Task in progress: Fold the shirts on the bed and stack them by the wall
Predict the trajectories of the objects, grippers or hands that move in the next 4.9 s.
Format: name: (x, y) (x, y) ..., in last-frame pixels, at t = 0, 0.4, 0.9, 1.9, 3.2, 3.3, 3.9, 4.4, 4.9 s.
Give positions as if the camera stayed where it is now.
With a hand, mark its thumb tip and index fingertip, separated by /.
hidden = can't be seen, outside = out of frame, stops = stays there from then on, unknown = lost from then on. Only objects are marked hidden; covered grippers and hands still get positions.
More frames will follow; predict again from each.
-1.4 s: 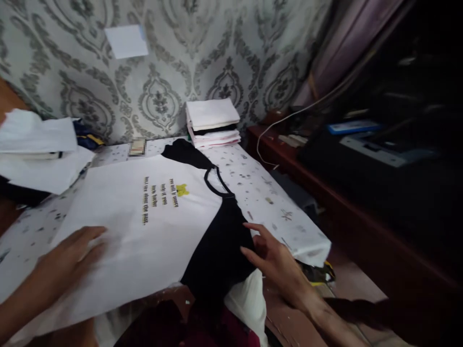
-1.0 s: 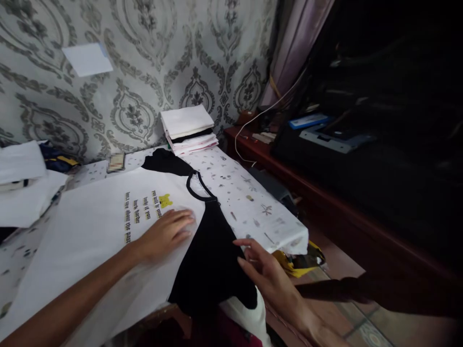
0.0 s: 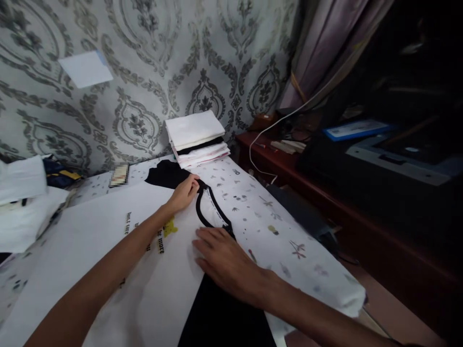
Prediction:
white T-shirt with black sleeves: (148, 255) (147, 253) (149, 248) (142, 259) (130, 296) (132, 296) (139, 290) (129, 286) (134, 286)
left hand: (198, 186)/(201, 180) (133, 205)/(135, 197) (160, 166)/(161, 157) (78, 208)/(83, 206) unknown
right hand: (195, 257)/(190, 249) (188, 220)/(184, 207) (179, 201)/(176, 199) (172, 185)/(176, 182) (195, 238)/(196, 233) (200, 231)/(204, 230) (195, 185)/(198, 184) (191, 189)/(191, 184) (193, 247)/(186, 244)

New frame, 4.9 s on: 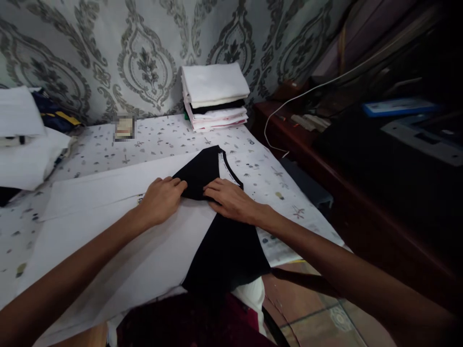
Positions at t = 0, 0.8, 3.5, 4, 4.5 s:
white T-shirt with black sleeves: (156, 227) (158, 232) (138, 209) (141, 205) (146, 201)
left hand: (175, 193)/(183, 193) (157, 206)/(166, 205) unknown
right hand: (209, 202)/(202, 199) (200, 199)/(209, 204) (218, 160)/(215, 167) (234, 199)/(241, 203) (239, 198)/(243, 203)

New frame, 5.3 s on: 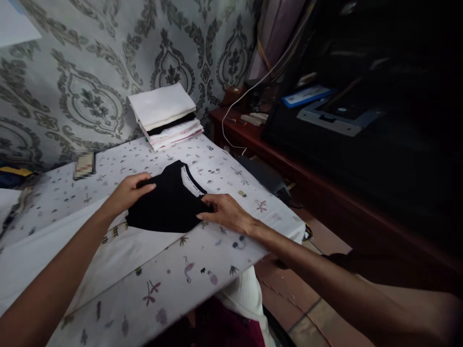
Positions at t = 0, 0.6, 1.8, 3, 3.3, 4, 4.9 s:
white T-shirt with black sleeves: (116, 233) (123, 227) (119, 230) (113, 235) (112, 234) stops
left hand: (156, 185)/(149, 188) (153, 181)/(148, 185) (3, 297)/outside outside outside (67, 280)/(71, 251) (80, 253)/(91, 237)
right hand: (198, 215)/(200, 210) (212, 203)/(202, 194) (150, 187)/(150, 179) (118, 230)/(115, 220) (124, 213)/(120, 204) (136, 193)/(133, 187) (165, 177)/(163, 172)

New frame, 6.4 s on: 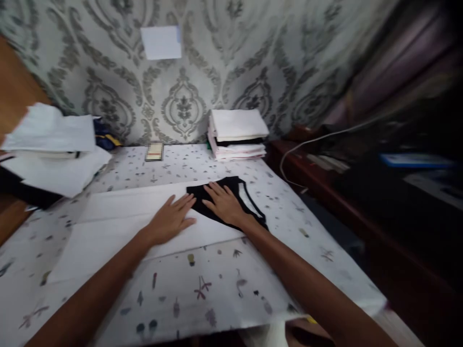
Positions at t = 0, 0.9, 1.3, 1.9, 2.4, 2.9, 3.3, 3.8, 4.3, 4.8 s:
white T-shirt with black sleeves: (170, 218) (175, 218) (175, 220) (173, 218) (175, 217) (186, 215) (198, 216) stops
left hand: (197, 220)/(197, 200) (90, 219)/(93, 215) (80, 224)/(78, 227) (96, 197)/(98, 192) (95, 194)/(97, 189) (149, 177)/(147, 173) (177, 189)/(174, 184) (178, 180)/(176, 182) (172, 239)/(170, 229) (159, 242)/(170, 227)
right hand: (205, 200)/(205, 187) (215, 195)/(216, 183) (211, 195)/(212, 186) (62, 284)/(69, 270) (77, 252)/(70, 248) (139, 238)/(144, 231) (180, 219)/(179, 222) (179, 218)/(173, 207) (182, 222)/(179, 213) (184, 217)/(181, 211)

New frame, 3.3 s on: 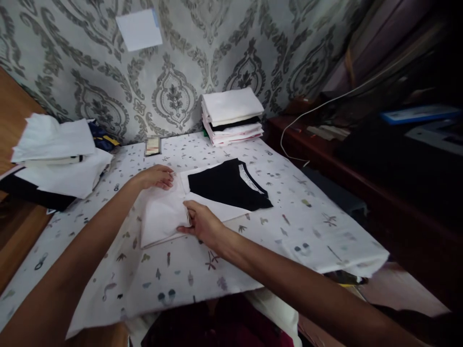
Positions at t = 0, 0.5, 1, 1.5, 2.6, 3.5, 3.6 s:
left hand: (176, 178)/(174, 174) (177, 169)/(175, 172) (177, 223)/(174, 215) (166, 227)/(174, 213) (182, 226)/(188, 220) (173, 218)/(167, 197) (174, 218)/(167, 198)
right hand: (182, 204)/(181, 207) (181, 204)/(174, 195) (184, 206)/(180, 199) (186, 203)/(182, 198) (186, 195)/(187, 200) (172, 184)/(171, 177) (175, 180)/(176, 170)

